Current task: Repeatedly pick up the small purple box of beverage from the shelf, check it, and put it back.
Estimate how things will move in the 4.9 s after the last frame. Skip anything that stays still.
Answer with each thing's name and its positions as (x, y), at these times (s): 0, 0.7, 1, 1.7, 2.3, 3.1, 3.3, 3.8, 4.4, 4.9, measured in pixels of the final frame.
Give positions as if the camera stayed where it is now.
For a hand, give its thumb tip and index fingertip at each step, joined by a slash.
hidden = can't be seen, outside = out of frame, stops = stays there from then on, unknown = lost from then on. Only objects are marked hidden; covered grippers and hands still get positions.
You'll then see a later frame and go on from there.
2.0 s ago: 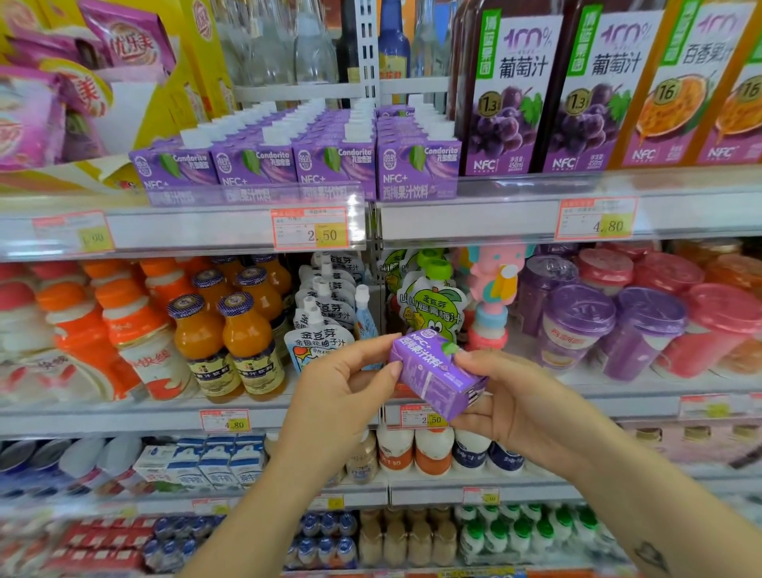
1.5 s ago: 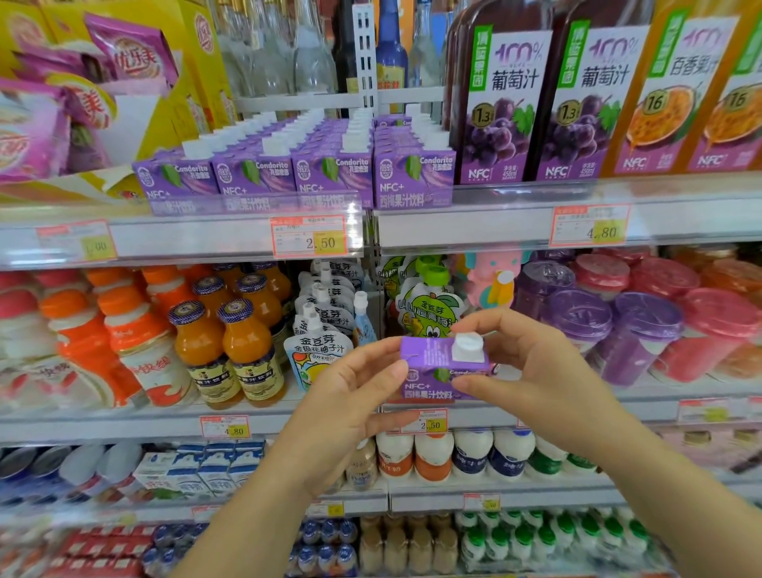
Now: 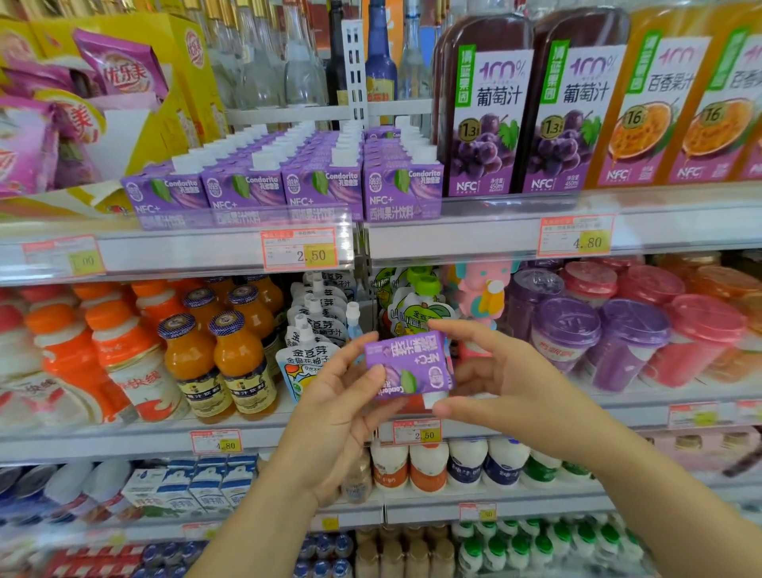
small purple juice carton: (408, 366) (440, 199) (376, 91) (392, 105) (390, 128) hidden hidden hidden hidden hidden
small purple juice carton: hidden hidden hidden hidden hidden (390, 130) (390, 80) outside (383, 318) (403, 364)
left hand: (383, 370)/(384, 331) (429, 244)/(439, 151) (364, 121)/(355, 50) (388, 104)/(374, 98) (390, 131)/(390, 134) (401, 109)/(385, 115) (397, 41)/(392, 56) outside (354, 280)/(368, 247) (381, 324)/(397, 297)
right hand: (427, 407)/(421, 323) (484, 170)/(451, 205) (459, 34)/(430, 96) outside outside outside outside outside (400, 321)/(418, 295) (419, 386)/(437, 347)

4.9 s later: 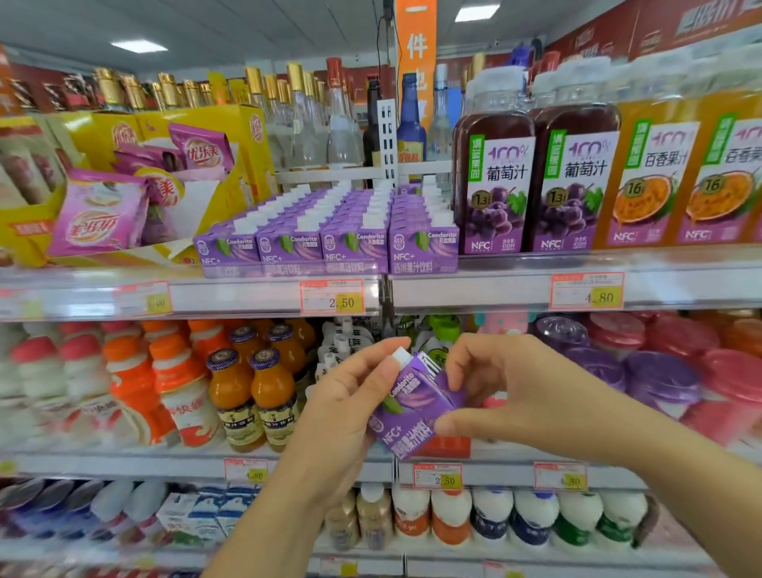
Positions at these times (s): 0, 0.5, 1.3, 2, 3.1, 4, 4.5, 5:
small purple juice carton: (416, 405) (424, 437) (419, 396) (420, 385) (399, 200) (421, 169) (415, 194) hidden
left hand: (398, 368)/(414, 344) (418, 376)/(449, 395) (381, 397)/(396, 360) (386, 387)/(396, 348) (380, 224)/(380, 168) (415, 166)/(413, 156) (406, 189)/(408, 189) (427, 183)/(428, 185)
right hand: (427, 426)/(446, 391) (428, 380)/(414, 385) (437, 372)/(422, 374) (432, 394)/(421, 350) (432, 199)/(422, 174) (467, 79)/(471, 73) (462, 79)/(470, 75) (464, 82)/(475, 79)

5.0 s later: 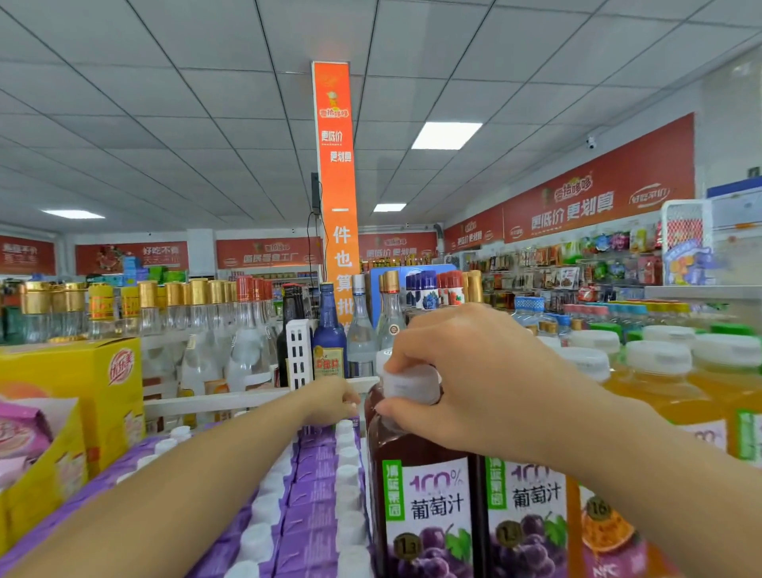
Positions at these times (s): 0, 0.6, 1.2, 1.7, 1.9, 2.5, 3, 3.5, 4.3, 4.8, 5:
small purple juice carton: hidden (308, 346) outside hidden hidden hidden outside outside hidden hidden outside
left hand: (346, 415)/(348, 412) (299, 305)/(306, 289) outside unknown
right hand: (368, 400)/(383, 382) (369, 395)/(388, 380) outside unknown

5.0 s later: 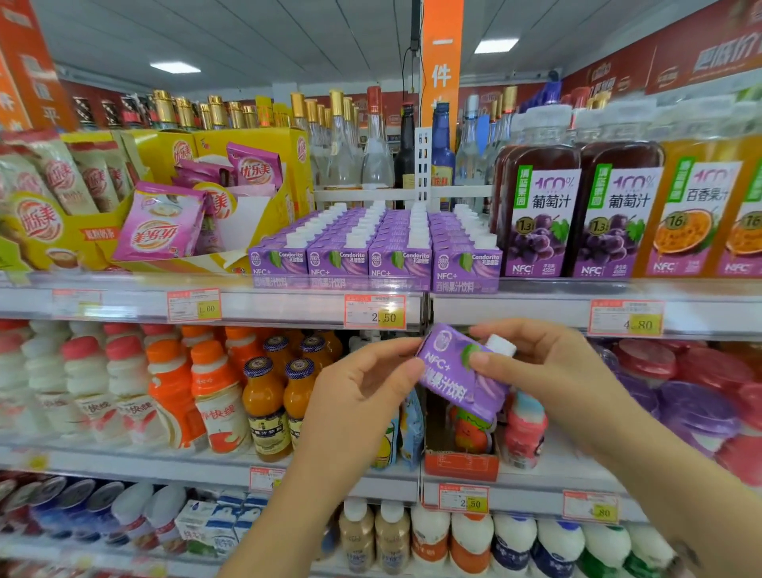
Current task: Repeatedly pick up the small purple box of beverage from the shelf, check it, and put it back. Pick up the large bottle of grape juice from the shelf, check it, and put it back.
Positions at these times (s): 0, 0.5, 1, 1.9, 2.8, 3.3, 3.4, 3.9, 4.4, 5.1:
small purple juice carton: (464, 372) (436, 213) (439, 169) (445, 211) hidden hidden hidden hidden hidden hidden
large grape juice bottle: (539, 203) (539, 203) (539, 203) (539, 203) (579, 140) (576, 451) (566, 508) outside outside outside
left hand: (424, 369)/(431, 336) (431, 225)/(444, 169) (440, 164)/(437, 144) (443, 204)/(451, 209) (591, 114)/(570, 39) (577, 426)/(547, 349) (571, 483)/(540, 410) (537, 576)/(554, 576) outside outside
right hand: (473, 366)/(463, 338) (486, 179)/(467, 159) (519, 113)/(513, 113) (523, 111)/(514, 114) (562, 23)/outside (587, 311)/(553, 277) (591, 395)/(568, 345) (580, 550)/(548, 543) (589, 553)/(556, 563) (568, 571)/(566, 555)

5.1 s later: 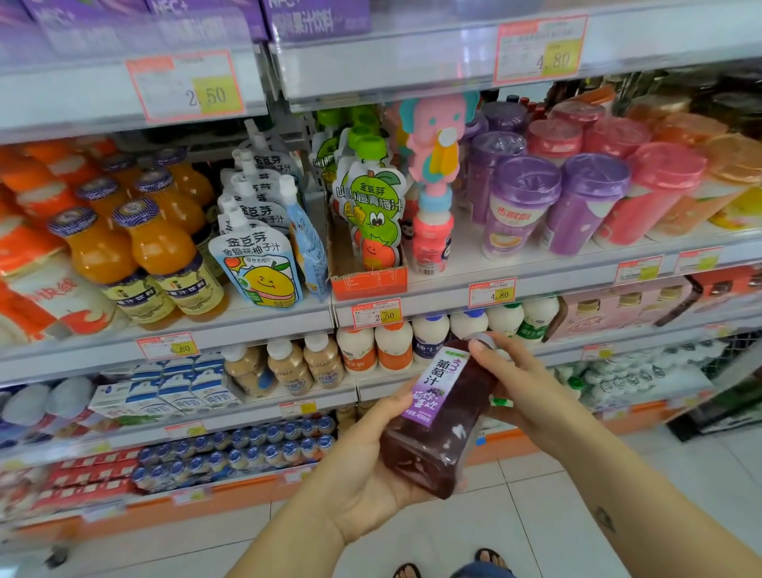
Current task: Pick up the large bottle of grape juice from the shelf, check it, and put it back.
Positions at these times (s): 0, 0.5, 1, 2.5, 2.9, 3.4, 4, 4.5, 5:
large grape juice bottle: (443, 414) (421, 397) (440, 374) (438, 126) outside outside outside stops
left hand: (427, 399)/(460, 397) (410, 371)/(441, 384) (464, 408)/(424, 321) (471, 48)/outside unknown
right hand: (466, 345)/(467, 334) (457, 348)/(453, 346) (425, 342)/(402, 341) (463, 105)/outside unknown

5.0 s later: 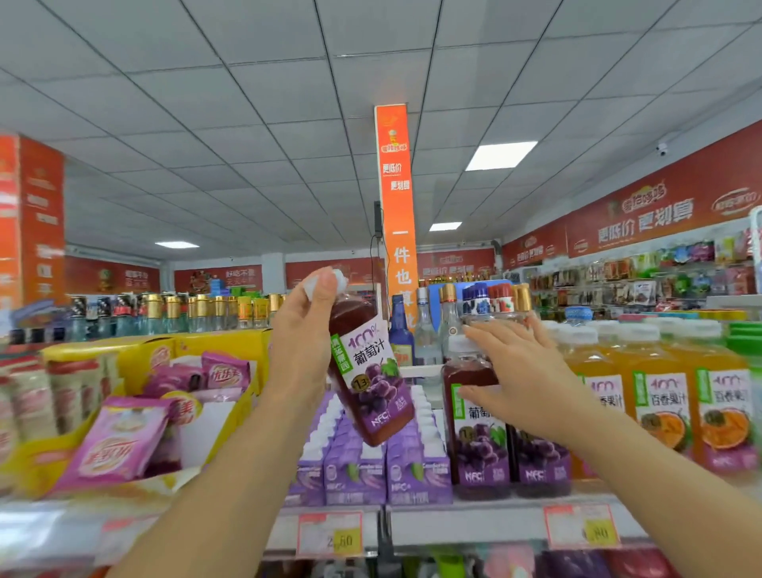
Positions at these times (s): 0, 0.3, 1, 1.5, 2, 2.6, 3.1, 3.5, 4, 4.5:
large grape juice bottle: (364, 361) (373, 485) outside outside outside outside outside outside outside outside
left hand: (326, 270)/(343, 275) (332, 347)/(371, 372) outside outside outside outside outside outside outside outside
right hand: (451, 377)/(454, 312) (391, 482)/(387, 423) outside outside outside outside outside outside outside outside

